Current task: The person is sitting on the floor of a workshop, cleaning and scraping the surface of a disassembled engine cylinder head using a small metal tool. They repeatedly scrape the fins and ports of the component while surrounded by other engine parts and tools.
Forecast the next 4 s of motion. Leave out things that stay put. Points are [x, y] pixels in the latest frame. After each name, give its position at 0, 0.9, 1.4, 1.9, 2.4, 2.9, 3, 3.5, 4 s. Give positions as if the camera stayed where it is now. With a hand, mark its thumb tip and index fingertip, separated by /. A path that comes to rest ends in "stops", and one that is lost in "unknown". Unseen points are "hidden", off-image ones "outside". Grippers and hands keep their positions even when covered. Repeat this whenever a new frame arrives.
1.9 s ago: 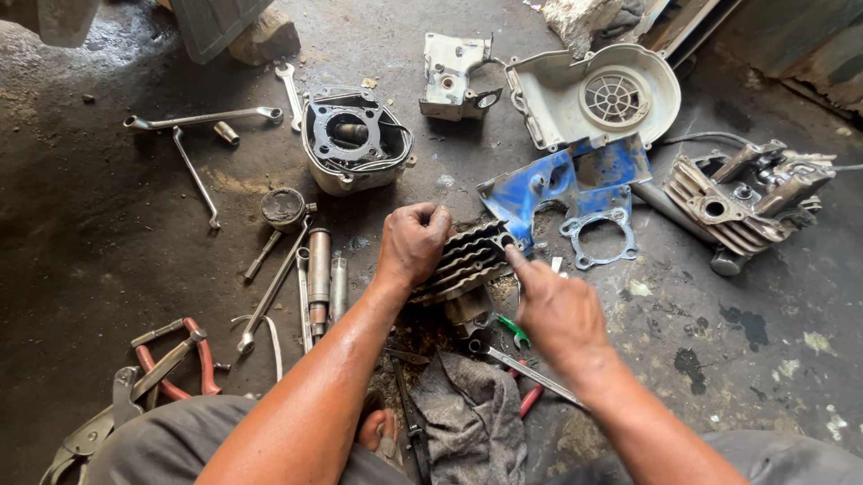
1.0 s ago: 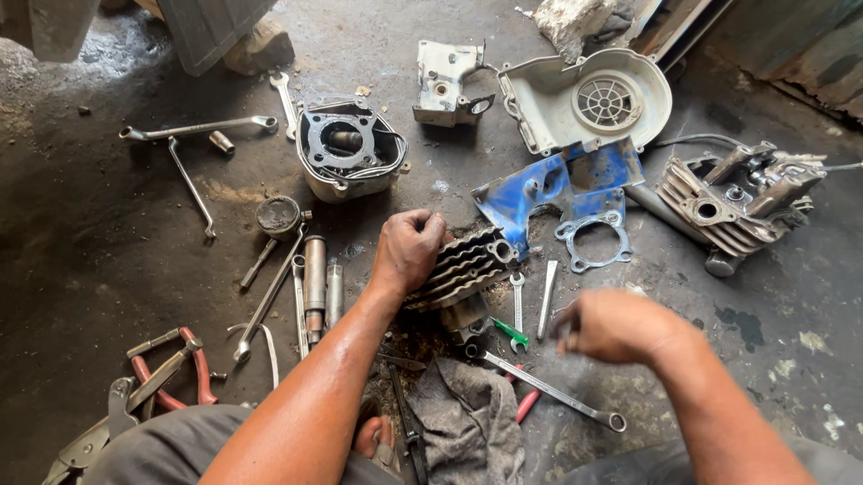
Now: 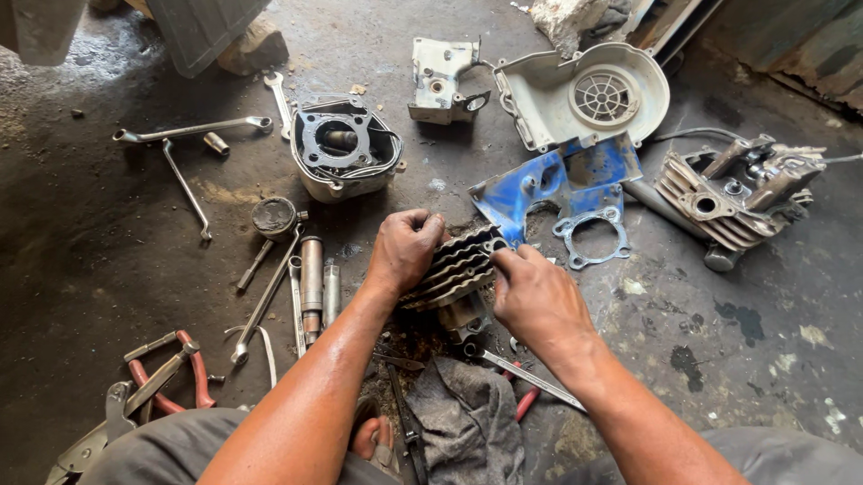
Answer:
small green-handled screwdriver: hidden [531, 204] [493, 208] [502, 201] [495, 201] [508, 197] stops
right hand: [501, 274]/[498, 264] [526, 212]/[527, 197] [504, 207]/[485, 188] [506, 199]/[485, 174] [505, 209]/[482, 180] [505, 188]/[495, 166] [516, 187]/[505, 165] [506, 188]/[504, 172] [484, 192]/[492, 182]

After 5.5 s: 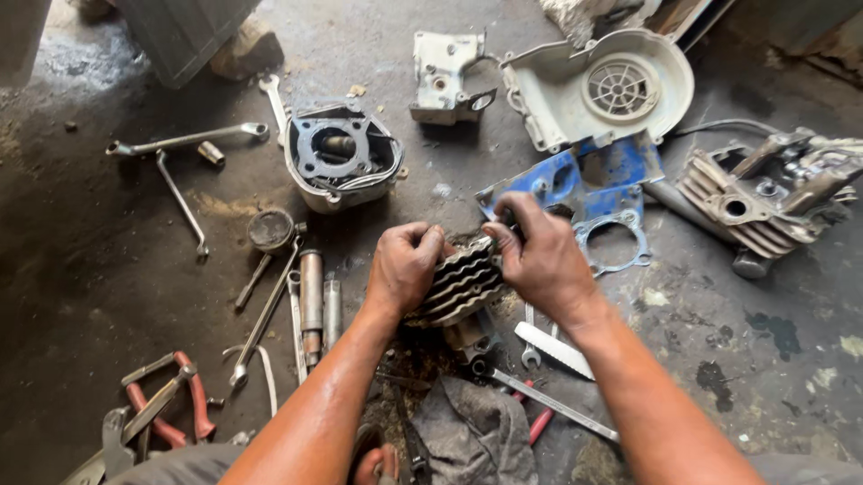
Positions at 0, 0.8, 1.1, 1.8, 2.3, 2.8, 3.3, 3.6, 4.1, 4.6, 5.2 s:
small green-handled screwdriver: hidden hidden [499, 254] [495, 260] [504, 248] [526, 244] [547, 241] [520, 251] [525, 246] [531, 241] hidden
right hand: [495, 213]/[505, 203] [485, 249]/[491, 239] [511, 236]/[507, 239] [501, 242]/[505, 242] [510, 234]/[515, 235] [493, 256]/[514, 247] [526, 242]/[544, 244] [497, 256]/[520, 248] [488, 262]/[501, 256] [502, 238]/[504, 242] [489, 258]/[502, 258]

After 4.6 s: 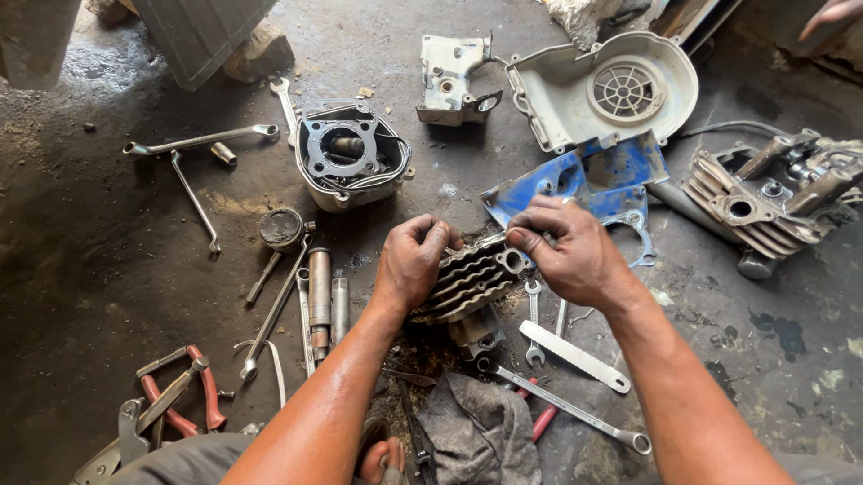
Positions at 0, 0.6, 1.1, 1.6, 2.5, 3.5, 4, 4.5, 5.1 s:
small green-handled screwdriver: [537, 237] hidden hidden hidden hidden [595, 247] [548, 235] [544, 234] [538, 233]
right hand: [508, 233]/[510, 238] [495, 254]/[508, 254] [507, 255]/[522, 249] [517, 233]/[530, 242] [514, 252]/[525, 243] [575, 249]/[587, 248] [534, 240]/[548, 238] [553, 227]/[569, 228] [524, 232]/[533, 230]

